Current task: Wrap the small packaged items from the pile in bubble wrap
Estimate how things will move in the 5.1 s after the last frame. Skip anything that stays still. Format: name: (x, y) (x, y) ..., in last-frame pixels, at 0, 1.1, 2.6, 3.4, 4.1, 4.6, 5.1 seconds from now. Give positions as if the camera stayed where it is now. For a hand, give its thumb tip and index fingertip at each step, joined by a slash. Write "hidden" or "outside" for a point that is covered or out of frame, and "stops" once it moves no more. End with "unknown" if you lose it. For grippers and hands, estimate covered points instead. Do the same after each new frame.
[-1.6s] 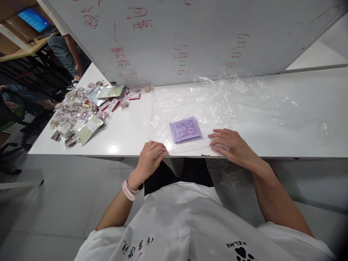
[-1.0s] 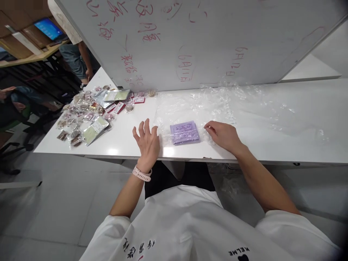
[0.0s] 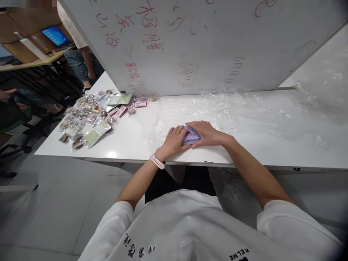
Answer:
purple packet: (190, 135) (189, 135) (178, 132) (183, 133) (185, 133) (184, 137) (180, 137)
clear bubble wrap sheet: (188, 128) (188, 130) (176, 130) (186, 129) (190, 128) (184, 132) (180, 136)
left hand: (191, 146)/(190, 133) (184, 129)/(185, 131) (142, 138)/(135, 133) (189, 141)/(187, 127) (186, 141)/(191, 133) (183, 144)/(185, 132) (180, 138)/(180, 131)
right hand: (190, 148)/(184, 126) (207, 124)/(206, 124) (180, 131)/(176, 129) (186, 132)/(184, 136) (198, 118)/(197, 123) (183, 153)/(177, 130) (187, 140)/(181, 132)

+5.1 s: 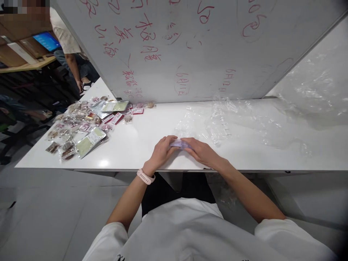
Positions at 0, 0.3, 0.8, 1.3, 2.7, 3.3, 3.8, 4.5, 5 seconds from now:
purple packet: (179, 144) (184, 134) (204, 134) (283, 96) (278, 92) stops
clear bubble wrap sheet: (179, 143) (184, 134) (204, 134) (283, 96) (278, 92) stops
clear bubble wrap sheet: hidden hidden hidden hidden (320, 121) (234, 113) (192, 125) (177, 138) (174, 109)
clear bubble wrap sheet: hidden hidden (337, 80) (337, 80) (343, 116) (253, 109) (254, 118) stops
left hand: (178, 145)/(178, 139) (184, 130)/(177, 129) (198, 130)/(194, 128) (192, 128)/(192, 130) (193, 128)/(193, 130) (179, 120)/(176, 122) (143, 120)/(142, 127) (132, 156)/(130, 160) (148, 110)/(147, 114)
right hand: (186, 148)/(180, 139) (189, 127)/(189, 132) (210, 132)/(203, 130) (295, 93)/(297, 91) (305, 126)/(321, 126) (231, 122)/(239, 112) (207, 146)/(192, 144) (217, 149)/(215, 145) (178, 112)/(179, 110)

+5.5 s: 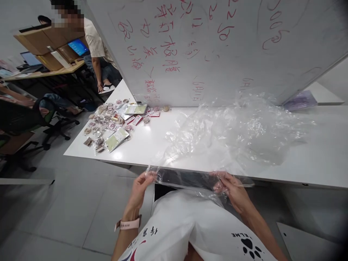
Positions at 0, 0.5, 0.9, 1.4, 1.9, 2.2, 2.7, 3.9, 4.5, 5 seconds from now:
clear bubble wrap sheet: (193, 152) (210, 161) (195, 157) (196, 158) (208, 155) (199, 141) (190, 129) (187, 141) stops
left hand: (153, 175)/(153, 175) (167, 155)/(169, 155) (152, 174)/(148, 178) (181, 148)/(181, 140) (182, 132)/(197, 138) (166, 119)/(165, 121) (153, 78)/(134, 61) (151, 123)/(149, 119) (129, 127)/(124, 121) (135, 129)/(134, 124)
right hand: (218, 174)/(213, 174) (257, 173)/(262, 164) (230, 151)/(230, 141) (212, 138)/(209, 139) (235, 138)/(218, 136) (236, 133)/(228, 127) (220, 123)/(217, 118) (188, 137)/(187, 132) stops

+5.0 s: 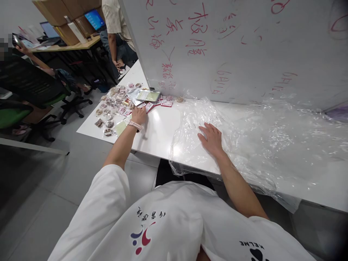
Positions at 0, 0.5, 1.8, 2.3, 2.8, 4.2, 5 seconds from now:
clear bubble wrap sheet: (197, 136) (197, 136) (211, 147) (210, 148) (200, 149) (211, 146) (205, 142)
small clear snack packet: hidden (193, 136) (197, 149) (197, 149) (192, 162) (198, 148) (196, 150)
left hand: (145, 116)/(144, 111) (192, 136)/(201, 128) (209, 152)/(205, 155) (202, 161)/(206, 143) (198, 165)/(191, 159) (205, 144)/(200, 143) (197, 142)/(192, 145)
right hand: (200, 133)/(199, 128) (203, 130)/(201, 125) (202, 152)/(198, 141) (227, 148)/(221, 144) (201, 168)/(195, 160) outside/(347, 181) (273, 153)/(270, 150)

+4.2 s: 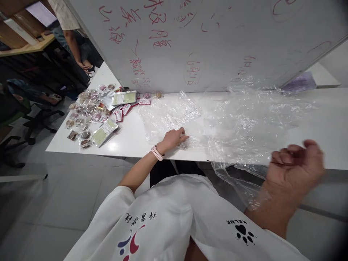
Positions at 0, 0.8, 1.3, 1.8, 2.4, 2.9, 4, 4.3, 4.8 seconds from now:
clear bubble wrap sheet: (193, 138) (188, 135) (178, 135) (173, 138) (163, 136) (176, 140) (176, 135) stops
small clear snack packet: (184, 142) (182, 144) (182, 145) (179, 146) (168, 146) hidden (174, 147) (176, 148) (176, 134)
left hand: (188, 137)/(184, 137) (180, 136)/(177, 140) (180, 136)/(177, 140) (179, 138)/(179, 135) (150, 144)/(151, 142) (180, 150)/(186, 142) (169, 112)/(165, 109) (177, 107)/(176, 96) (177, 136)/(173, 134)
right hand: (305, 145)/(299, 145) (244, 133)/(242, 131) (200, 162)/(198, 157) (173, 155)/(174, 148) (175, 150)/(170, 142) (181, 151)/(177, 147) (184, 153)/(178, 147) (184, 151)/(180, 145) (181, 133)/(180, 135)

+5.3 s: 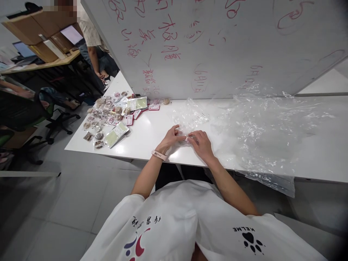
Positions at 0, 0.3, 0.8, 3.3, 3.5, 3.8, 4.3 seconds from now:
clear bubble wrap sheet: (184, 137) (185, 139) (191, 141) hidden hidden hidden hidden
clear bubble wrap sheet: (268, 133) (268, 133) (268, 133) (268, 133) (268, 133) (293, 100) (230, 123)
left hand: (186, 138)/(182, 126) (187, 139)/(188, 136) (183, 145)/(189, 139) (182, 147)/(184, 147) (182, 147)/(184, 147) (182, 148)/(185, 147) (167, 122)/(191, 128)
right hand: (189, 140)/(189, 137) (188, 147)/(187, 137) (192, 139)/(190, 135) (315, 100)/(300, 102) (240, 139)/(245, 129) outside (185, 171)/(178, 179)

